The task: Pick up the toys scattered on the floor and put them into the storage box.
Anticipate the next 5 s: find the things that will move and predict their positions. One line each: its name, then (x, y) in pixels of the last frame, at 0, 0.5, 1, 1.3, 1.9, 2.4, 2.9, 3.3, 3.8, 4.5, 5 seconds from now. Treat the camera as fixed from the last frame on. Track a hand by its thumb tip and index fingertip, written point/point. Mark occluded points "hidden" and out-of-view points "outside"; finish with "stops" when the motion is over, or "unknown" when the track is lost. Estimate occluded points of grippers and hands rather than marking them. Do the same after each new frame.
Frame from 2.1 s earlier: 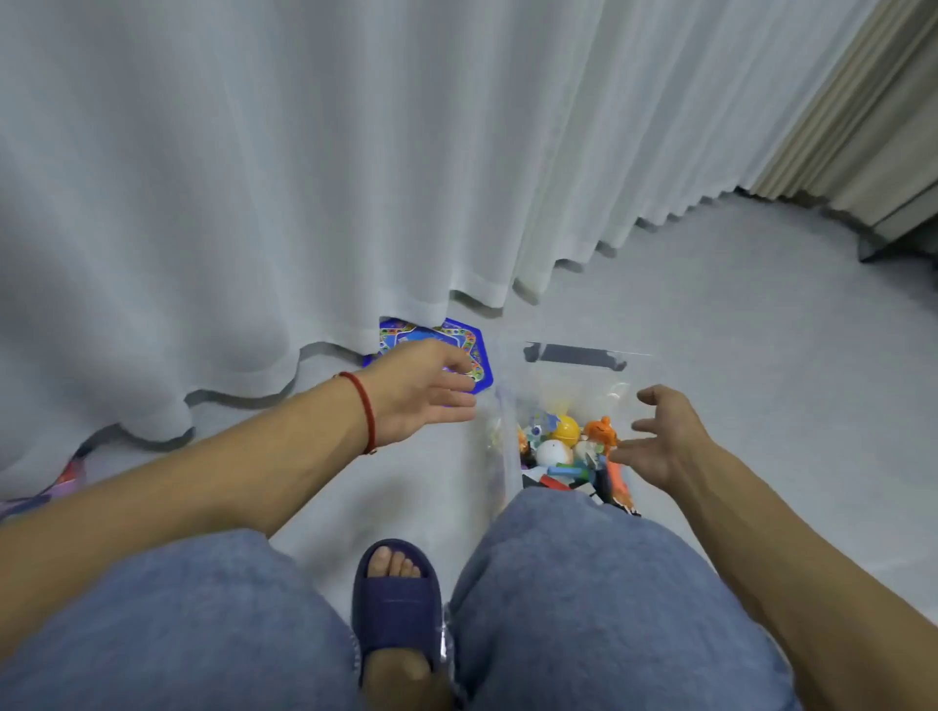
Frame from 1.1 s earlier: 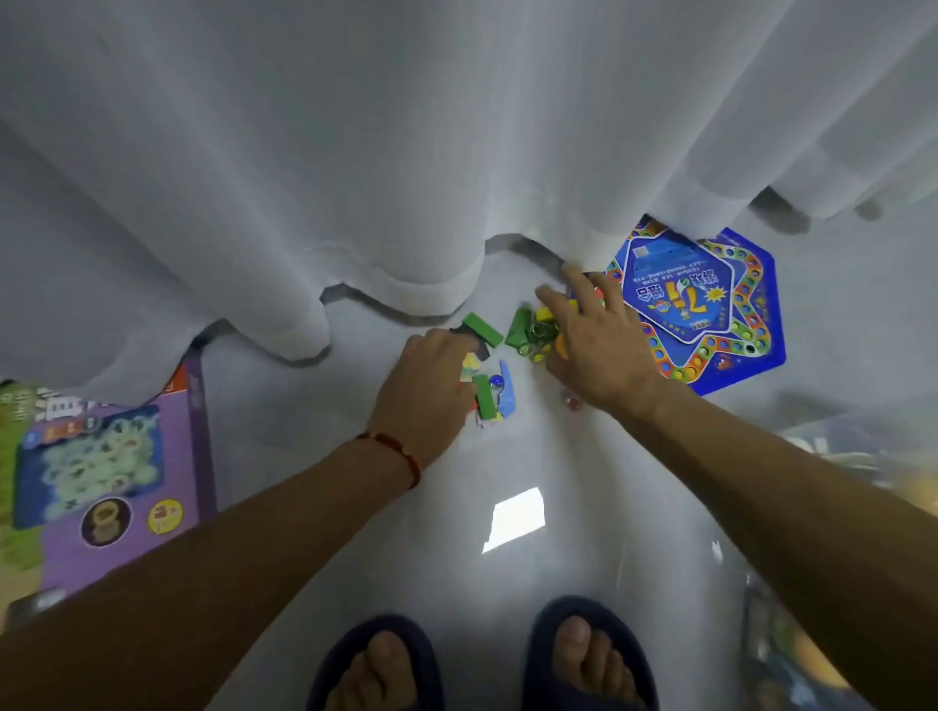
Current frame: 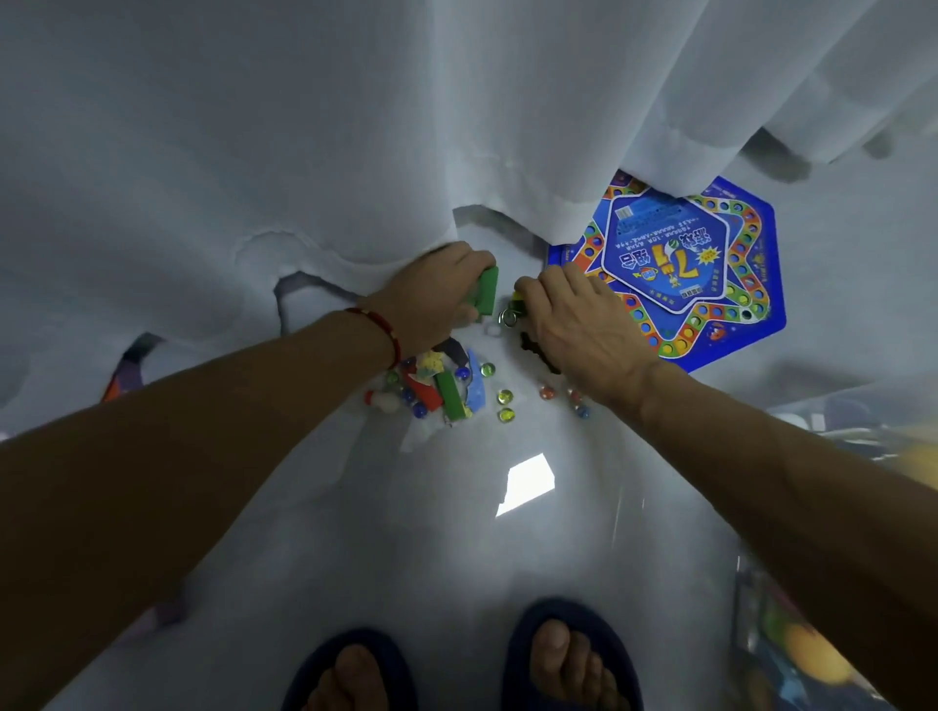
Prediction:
green and yellow blocks: (516, 309) outside outside hidden hidden hidden hidden hidden hidden hidden hidden
green block: (485, 290) (867, 355) outside hidden hidden hidden hidden hidden hidden hidden hidden
dark fish-shaped piece: (536, 349) (536, 349) (536, 349) (536, 349) (536, 349) (536, 349) (536, 349) (536, 349) (536, 349) (525, 360) (536, 374)
handful of glass marbles: (564, 396) (564, 396) (564, 396) (564, 396) (564, 396) (575, 394) (639, 448) outside hidden hidden hidden
left hand: (471, 305)/(489, 267) outside outside (394, 530)/(402, 500) (399, 410)/(381, 378) (448, 410)/(439, 396) (570, 419)/(593, 438) unknown
right hand: (544, 311)/(537, 287) outside outside (751, 580)/(719, 547) (543, 430)/(539, 418) (566, 396)/(568, 383) (655, 433)/(637, 422) outside outside (523, 370)/(536, 358) (517, 370)/(536, 374)

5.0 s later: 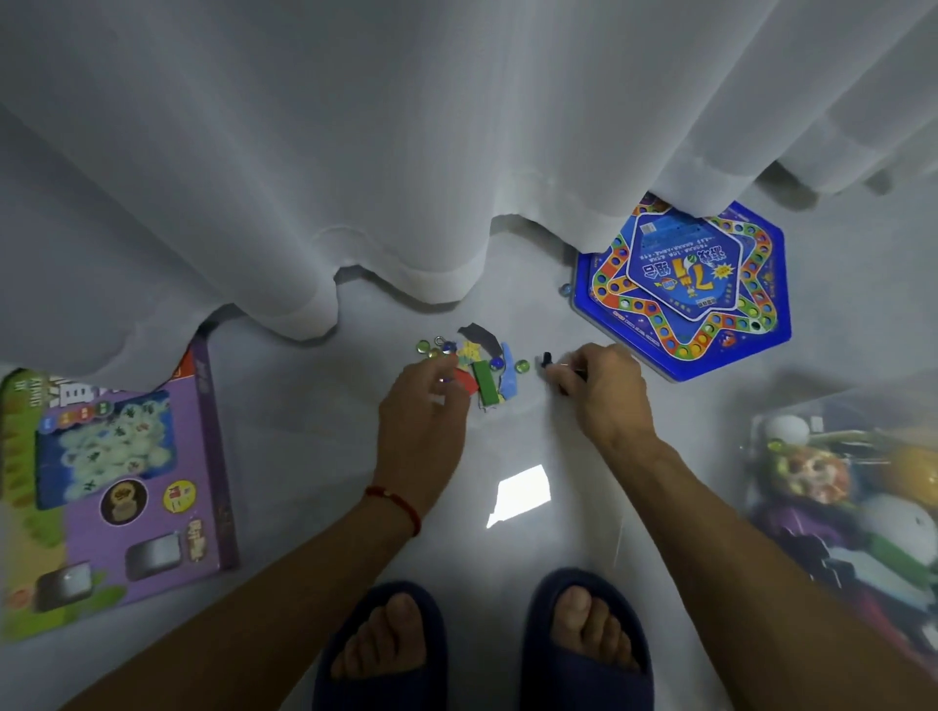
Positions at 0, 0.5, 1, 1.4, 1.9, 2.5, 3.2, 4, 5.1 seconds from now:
dark fish-shaped piece: (561, 369) (444, 386) (415, 402) (371, 417) (367, 428) (307, 494) (354, 522) (274, 490) outside
handful of glass marbles: (437, 349) (437, 349) (439, 363) (440, 374) (368, 410) (328, 504) (375, 525) (302, 493) outside
left hand: (453, 377)/(458, 361) (442, 359)/(475, 349) (394, 372)/(436, 367) (353, 386)/(391, 386) (345, 388)/(386, 384) (292, 467)/(326, 465) (341, 490)/(375, 493) (249, 467)/(304, 450) unknown
right hand: (546, 364)/(563, 369) (519, 283)/(527, 284) (424, 381)/(427, 372) (436, 359)/(430, 346) (372, 411)/(358, 392) (437, 531)/(426, 487) (496, 541)/(501, 512) (352, 355)/(333, 331) outside

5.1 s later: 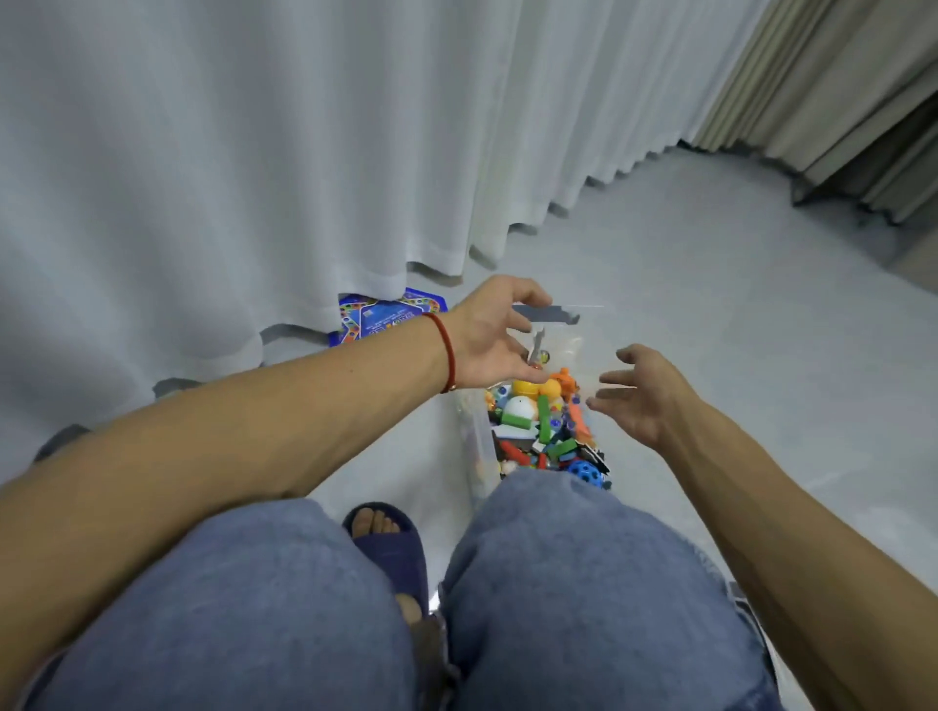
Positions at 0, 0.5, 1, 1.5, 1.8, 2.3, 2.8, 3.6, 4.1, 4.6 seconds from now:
green block: (285, 422) (285, 422) (285, 422) (282, 421) (288, 422) (305, 390) (498, 303) hidden hidden hidden
red block: (261, 425) (261, 425) (261, 425) hidden hidden hidden (438, 328) hidden hidden hidden
blue flat animal piece: (298, 412) (298, 412) (296, 413) (298, 408) (302, 411) (307, 412) (506, 331) hidden hidden hidden
dark flat piece: (273, 396) (273, 396) (273, 396) (273, 396) (273, 396) (273, 396) (273, 396) (273, 396) (280, 412) (313, 431)
small metal ring puzzle: (232, 402) (232, 402) (232, 402) (232, 402) (232, 402) (232, 402) (232, 402) (232, 402) (255, 422) (263, 445)
left hand: (553, 308)/(552, 326) (264, 411)/(270, 409) (254, 448)/(236, 429) (267, 432)/(261, 416) (249, 459)/(261, 447) (240, 436)/(240, 429) (437, 313)/(446, 311) (216, 467)/(223, 457) (260, 435)/(249, 425) (251, 452)/(249, 455)
right hand: (612, 357)/(598, 375) (406, 357)/(407, 368) (275, 437)/(289, 395) (292, 434)/(290, 412) (313, 446)/(302, 411) (304, 398)/(308, 394) (500, 319)/(499, 311) (297, 418)/(293, 401) (289, 410)/(288, 405) (316, 441)/(313, 441)

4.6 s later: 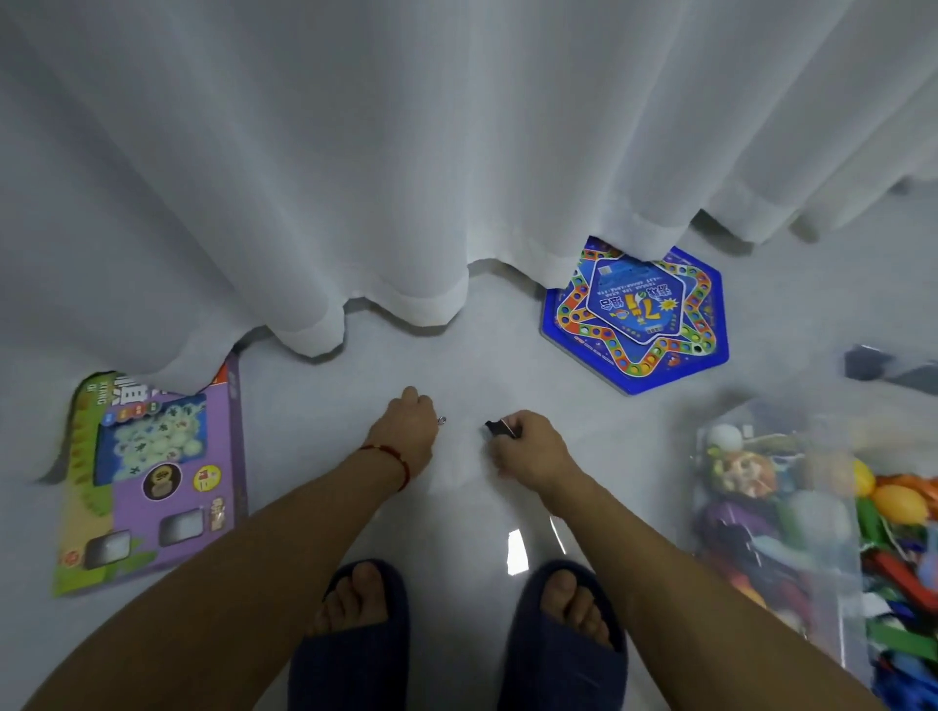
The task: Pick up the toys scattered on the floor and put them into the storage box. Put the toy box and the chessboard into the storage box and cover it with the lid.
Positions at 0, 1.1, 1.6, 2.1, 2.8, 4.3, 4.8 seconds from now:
blue hexagonal chessboard: (636, 309) (636, 309) (636, 309) (636, 309) (636, 309) (656, 297) (819, 538)
purple and green toy box: (152, 469) (152, 469) (163, 470) (232, 478) outside outside outside
left hand: (424, 419)/(420, 419) (201, 566)/(195, 536) (164, 544)/(70, 555) (232, 542)/(190, 544) outside/(728, 635) (578, 309)/(550, 318) (528, 425)/(521, 453)
right hand: (501, 441)/(497, 441) (704, 443)/(671, 460) (273, 563)/(277, 564) (377, 564)/(373, 547) outside (643, 342)/(654, 352) outside

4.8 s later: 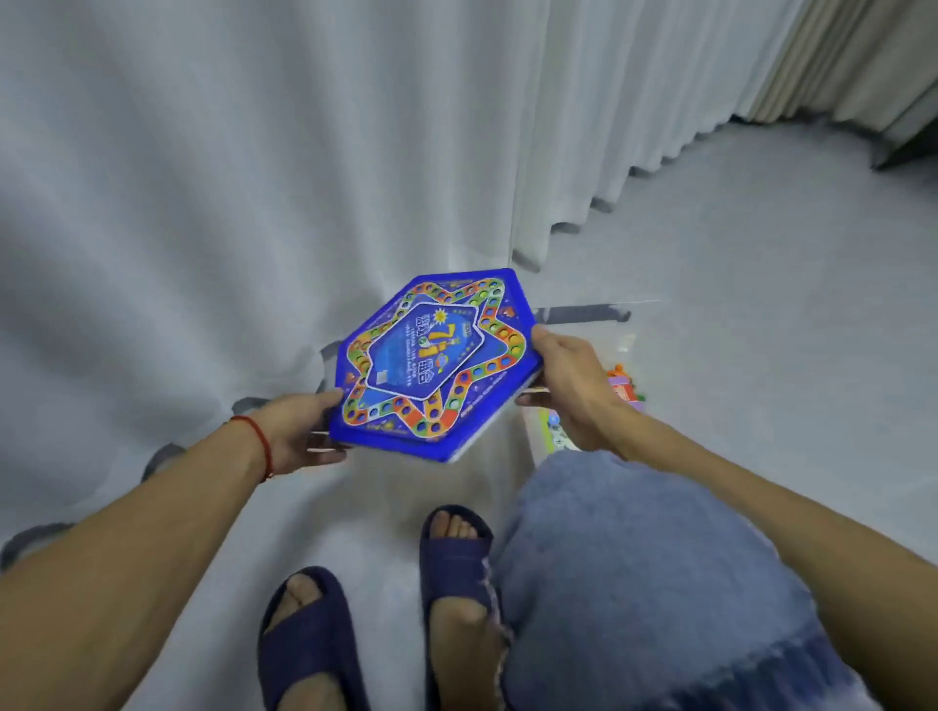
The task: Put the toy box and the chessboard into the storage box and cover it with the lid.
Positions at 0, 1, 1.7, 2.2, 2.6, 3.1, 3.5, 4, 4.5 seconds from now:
clear lid with black handle: (786, 684) (786, 684) (913, 707) outside (700, 425) (668, 405) (706, 436) (695, 428) (668, 431)
blue hexagonal chessboard: (432, 359) (638, 413) (662, 424) (672, 425) (685, 436) stops
left hand: (349, 392)/(355, 412) (583, 456)/(574, 416) (606, 486)/(599, 433) (603, 434)/(588, 382) (575, 375)/(528, 380) (570, 408)/(535, 421) (560, 420)/(538, 446) (551, 329)/(520, 361) (516, 365)/(507, 366)
right hand: (540, 330)/(518, 349) (712, 412)/(733, 398) outside/(773, 673) (866, 493)/(889, 461) (577, 445)/(580, 435) (737, 489)/(796, 468) (842, 467)/(878, 442) (857, 505)/(913, 480) (852, 499)/(896, 466)

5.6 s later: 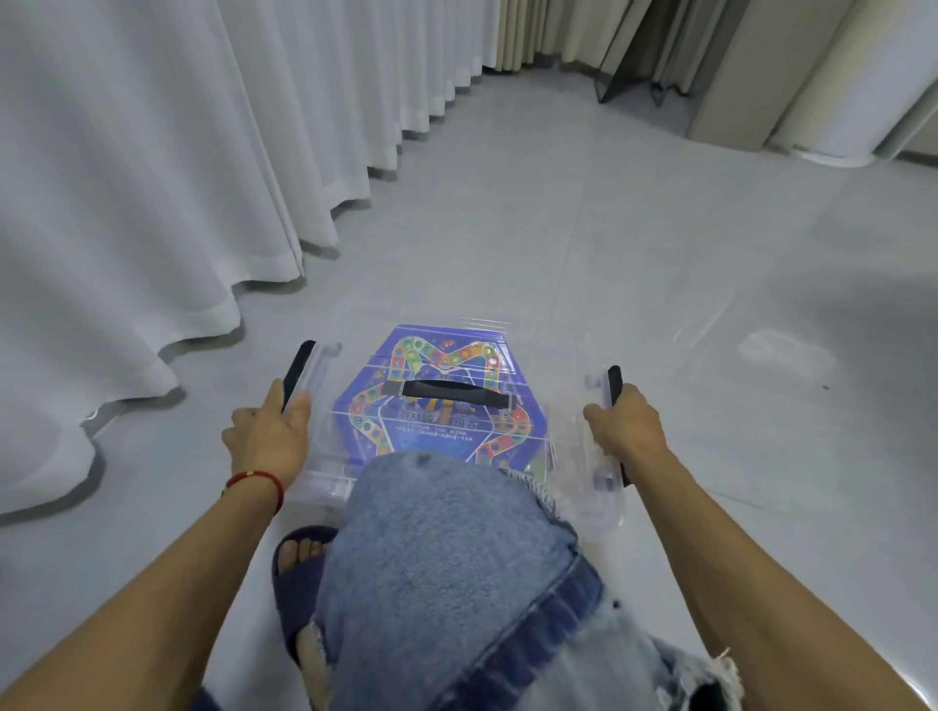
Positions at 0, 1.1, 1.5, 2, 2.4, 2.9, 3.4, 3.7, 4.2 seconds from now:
clear plastic storage box: (457, 432) (457, 432) (416, 410) outside hidden hidden hidden hidden hidden
clear lid with black handle: (457, 403) (453, 402) (419, 358) outside hidden hidden hidden hidden hidden
blue hexagonal chessboard: (443, 408) (443, 408) (398, 383) outside hidden hidden hidden hidden hidden
left hand: (301, 391)/(285, 397) (323, 395)/(310, 390) (244, 324)/(253, 341) unknown
right hand: (590, 406)/(613, 404) (582, 398)/(606, 383) (570, 322)/(570, 318) outside/(65, 176) unknown

